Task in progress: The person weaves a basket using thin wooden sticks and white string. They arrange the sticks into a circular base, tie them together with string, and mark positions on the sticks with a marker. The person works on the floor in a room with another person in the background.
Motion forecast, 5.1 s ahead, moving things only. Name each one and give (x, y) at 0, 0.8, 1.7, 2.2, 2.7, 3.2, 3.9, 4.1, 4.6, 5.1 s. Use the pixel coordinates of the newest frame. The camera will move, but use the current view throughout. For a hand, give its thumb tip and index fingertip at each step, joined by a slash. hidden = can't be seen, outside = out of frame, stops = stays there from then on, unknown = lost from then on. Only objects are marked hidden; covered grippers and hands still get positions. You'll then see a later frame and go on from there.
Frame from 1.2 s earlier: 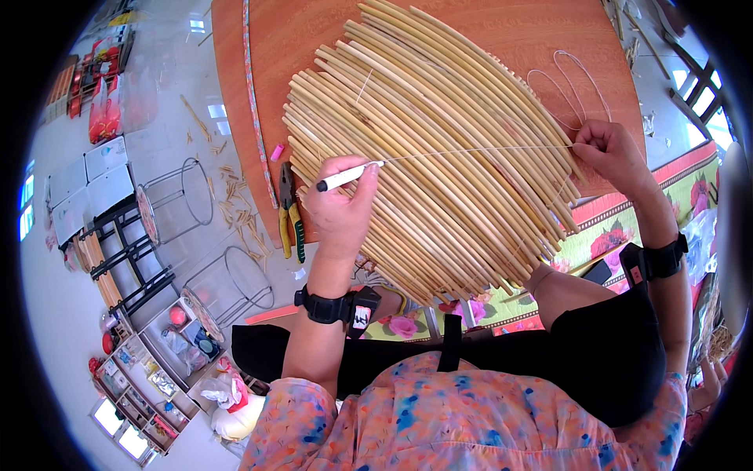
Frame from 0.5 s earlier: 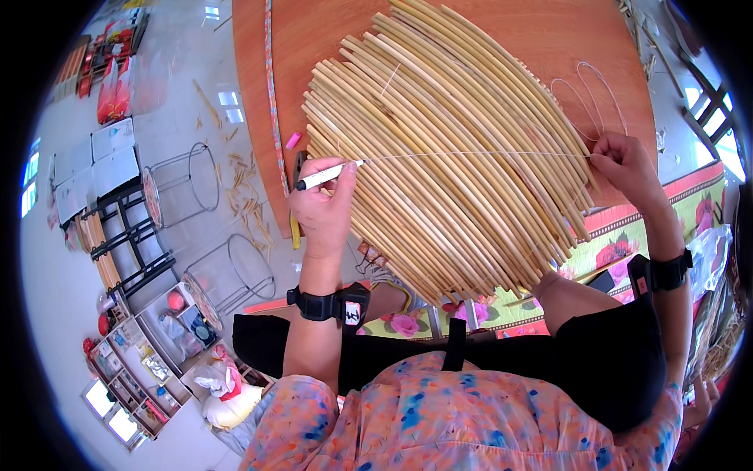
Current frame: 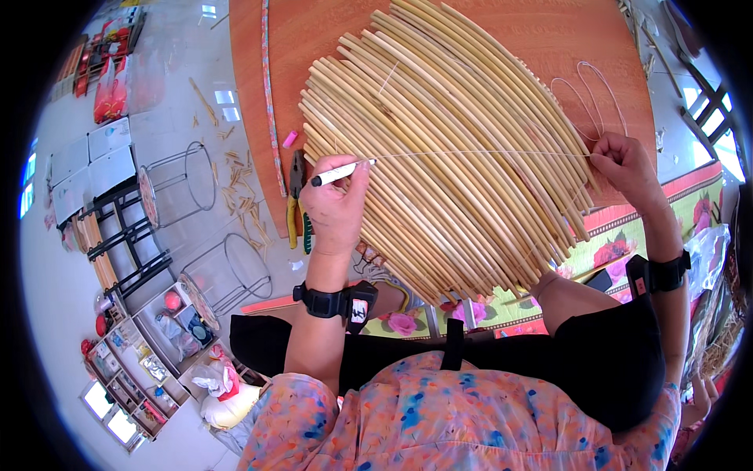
white marker pen: (342, 172) (202, 320) (367, 414) (366, 443) (479, 388) (446, 327) (445, 380) (438, 423) (453, 464) (441, 460)
pink marker cap: (289, 139) (289, 139) (289, 139) (289, 139) (289, 139) (303, 192) (371, 374) (379, 436) outside outside
long white string: (541, 153) (594, 168) (566, 237) (535, 216) (524, 116) stops
left hand: (365, 165)/(355, 162) (210, 309)/(203, 300) (387, 418)/(369, 415) (369, 442)/(348, 443) (307, 235)/(301, 228) (313, 128)/(305, 123) (357, 367)/(369, 339) (388, 426)/(378, 422) (396, 461)/outside (394, 454)/outside
right hand: (593, 155)/(599, 164) (666, 273)/(676, 269) (402, 420)/(392, 424) (415, 436)/(419, 422) (488, 385)/(469, 379) (440, 344)/(449, 339) (444, 399)/(442, 378) (434, 436)/(435, 414) (445, 468)/(445, 459) (432, 465)/(430, 454)

